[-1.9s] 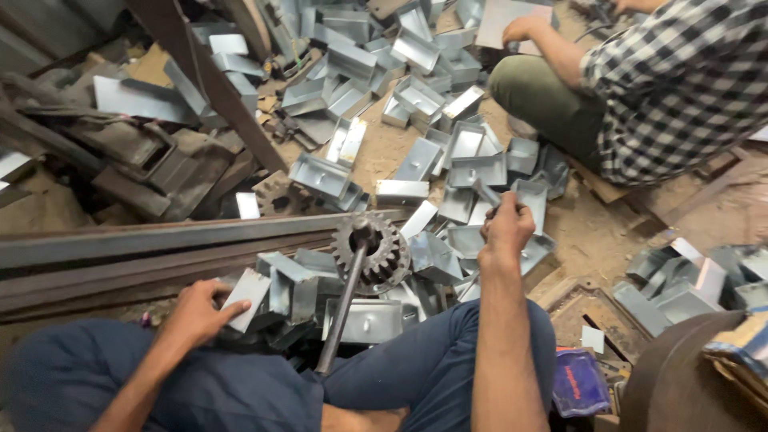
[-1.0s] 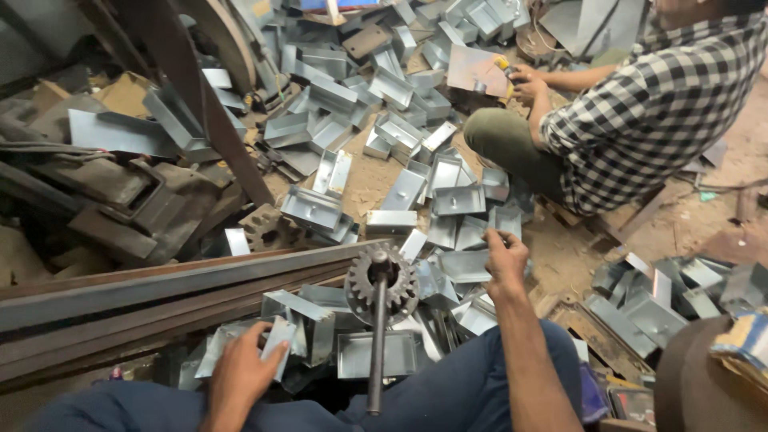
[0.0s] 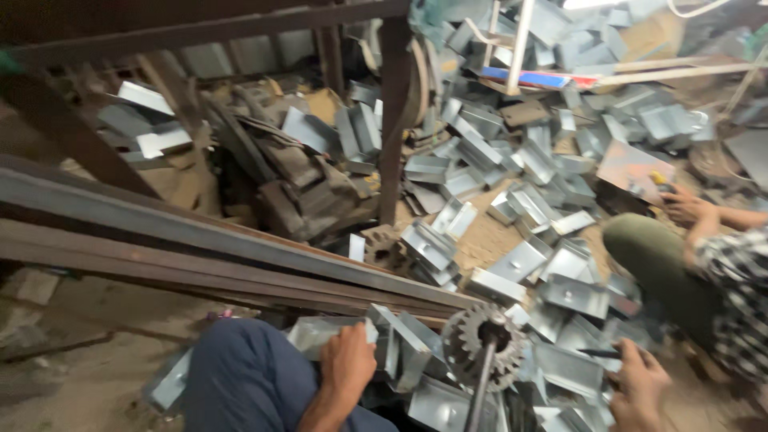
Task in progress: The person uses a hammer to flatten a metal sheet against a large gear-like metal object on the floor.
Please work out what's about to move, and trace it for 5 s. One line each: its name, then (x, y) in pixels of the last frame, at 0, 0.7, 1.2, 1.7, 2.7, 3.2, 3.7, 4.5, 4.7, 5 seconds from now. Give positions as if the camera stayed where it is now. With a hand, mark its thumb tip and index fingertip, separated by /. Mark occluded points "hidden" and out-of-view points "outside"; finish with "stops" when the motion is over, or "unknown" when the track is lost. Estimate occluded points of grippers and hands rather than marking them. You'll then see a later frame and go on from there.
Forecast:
small blue steel chisel: (610, 353) (607, 355) (605, 356) (606, 356) (619, 353) (617, 357) (612, 360) (578, 361) (584, 363) (588, 372)
left hand: (371, 344)/(359, 338) (386, 362)/(365, 339) (392, 366)/(371, 338) (392, 369)/(370, 342) (394, 373)/(373, 348) (393, 374)/(372, 352) (393, 371)/(374, 348) (388, 367)/(368, 342) stops
right hand: (621, 341)/(620, 345) (617, 342)/(618, 346) (614, 342)/(614, 342) (609, 343)/(610, 341) (607, 343)/(609, 341) (604, 342)/(607, 342) (593, 344)/(608, 347) (590, 351)/(585, 352) (589, 354)/(585, 355) (590, 362)/(582, 365)

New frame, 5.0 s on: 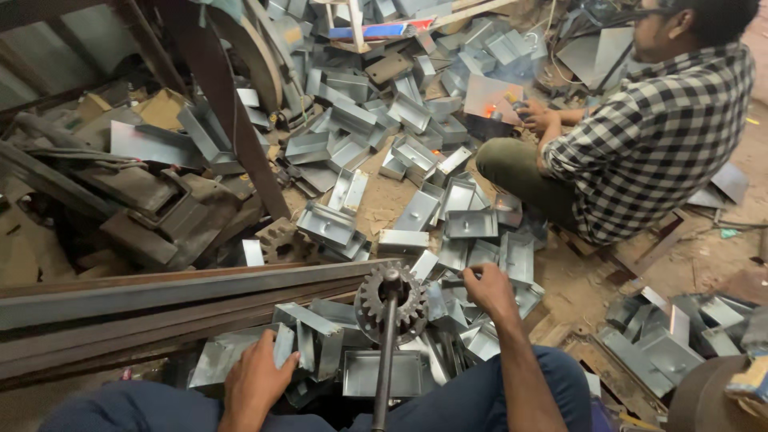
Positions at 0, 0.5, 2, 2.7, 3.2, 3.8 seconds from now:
dark steel hammer: (388, 343) (388, 343) (388, 343) (388, 343) (395, 319) (367, 351)
small blue steel chisel: (468, 277) (469, 279) (461, 287) (487, 270) (486, 267) (467, 272)
left hand: (297, 356)/(273, 341) (297, 354)/(272, 335) (293, 331)/(277, 319) (421, 345)/(408, 283) (408, 342)/(386, 286) (369, 381)/(377, 389)
right hand: (466, 269)/(464, 273) (468, 270)/(471, 267) (467, 277)/(469, 280) (486, 262)/(485, 264) (489, 259)/(484, 262) (477, 266)/(474, 266)

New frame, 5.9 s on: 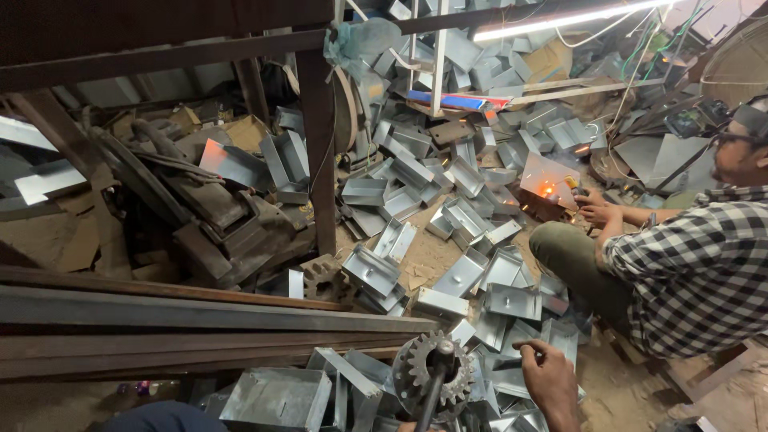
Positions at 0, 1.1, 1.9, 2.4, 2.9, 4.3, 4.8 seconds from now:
small blue steel chisel: (523, 356) (510, 354) (513, 353) (591, 268) (669, 150) (701, 140) (710, 138)
right hand: (525, 348)/(518, 343) (521, 349)/(513, 345) (536, 349)/(523, 350) (592, 269)/(582, 263) (665, 149)/(656, 160) (687, 147)/(682, 152) (698, 141)/(698, 146)

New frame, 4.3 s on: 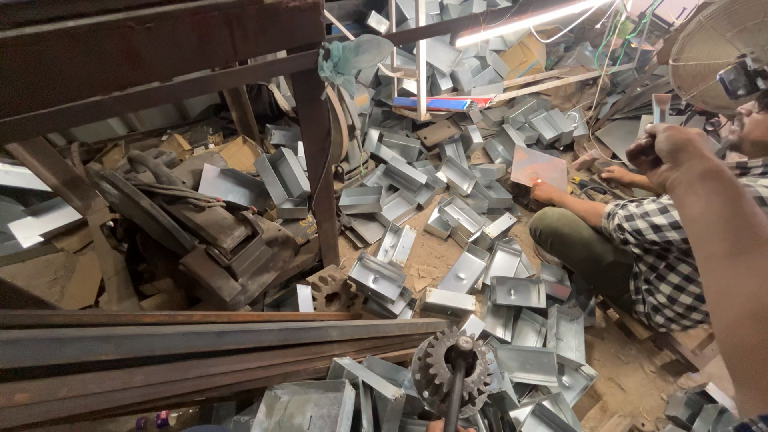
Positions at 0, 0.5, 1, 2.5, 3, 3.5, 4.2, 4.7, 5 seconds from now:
small blue steel chisel: (660, 120) (667, 117) (661, 128) (521, 396) outside hidden hidden hidden hidden
right hand: (648, 128)/(645, 133) (658, 122)/(658, 126) (650, 135)/(652, 139) (508, 398)/(521, 402) outside outside outside outside outside

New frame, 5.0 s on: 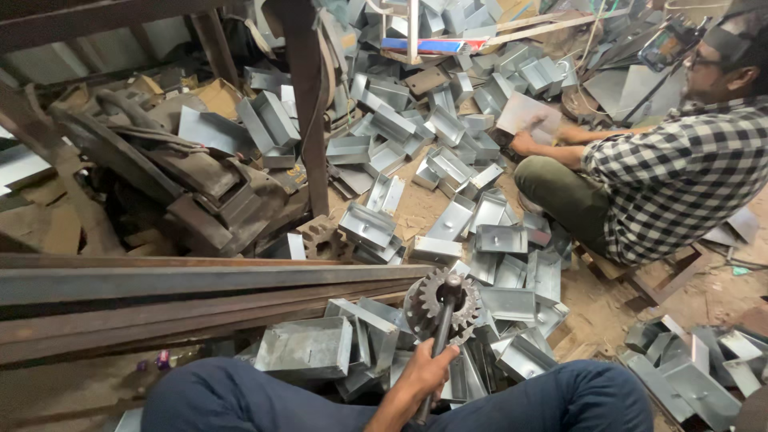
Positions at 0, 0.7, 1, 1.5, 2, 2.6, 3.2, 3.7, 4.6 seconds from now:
dark steel hammer: (440, 338) (438, 342) (440, 338) (437, 338) (439, 337) (453, 318) (482, 326) (468, 310) (468, 319)
left hand: (456, 346)/(448, 356) (455, 350)/(447, 359) (456, 352)/(447, 359) (452, 357)/(444, 361) (458, 364)/(440, 366) (464, 366)/(440, 340) (431, 308)/(404, 278) (424, 320)/(408, 289) (428, 325)/(412, 287)
right hand: (479, 417)/(478, 389) (468, 391)/(480, 368) (480, 309)/(486, 308) (458, 313)/(479, 300) (467, 303)/(478, 301) (449, 305)/(441, 317) (469, 293)/(468, 306) (462, 293)/(461, 300) (463, 300)/(464, 304)

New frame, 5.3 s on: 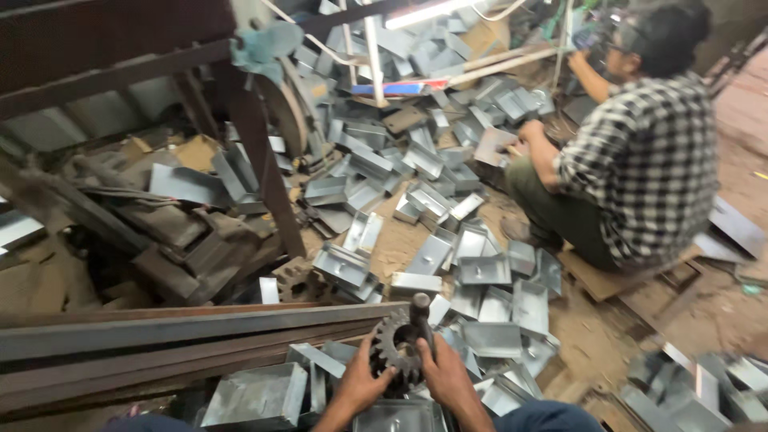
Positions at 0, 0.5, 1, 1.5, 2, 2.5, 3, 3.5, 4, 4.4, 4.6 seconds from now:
dark steel hammer: (430, 356) (435, 361) (438, 366) (445, 372) (442, 373) (445, 364) (443, 359) (432, 345) (455, 358) (431, 394) (421, 380)
open rectangular sheet-metal box: hidden (558, 99) (558, 99) (558, 99) (500, 239) (458, 272) (353, 369) (325, 362) (342, 356) (303, 343) (291, 342)
left hand: (393, 367)/(371, 327) (386, 367)/(366, 328) (386, 363)/(367, 323) (386, 307)/(384, 300) (461, 245)/(467, 257) (409, 286)/(404, 285) (341, 378)/(357, 391) (337, 363)/(322, 372) (377, 328)/(381, 322) (350, 313)/(349, 314) (350, 313)/(351, 315)
right hand: (420, 341)/(425, 344) (431, 325)/(421, 343) (437, 324)/(426, 340) (447, 329)/(433, 345) (448, 339)/(433, 351) (456, 333)/(443, 342) (430, 319)/(429, 330) (400, 322)/(421, 321) (454, 323)/(439, 334) (412, 367)/(423, 374) (401, 355)/(414, 363)

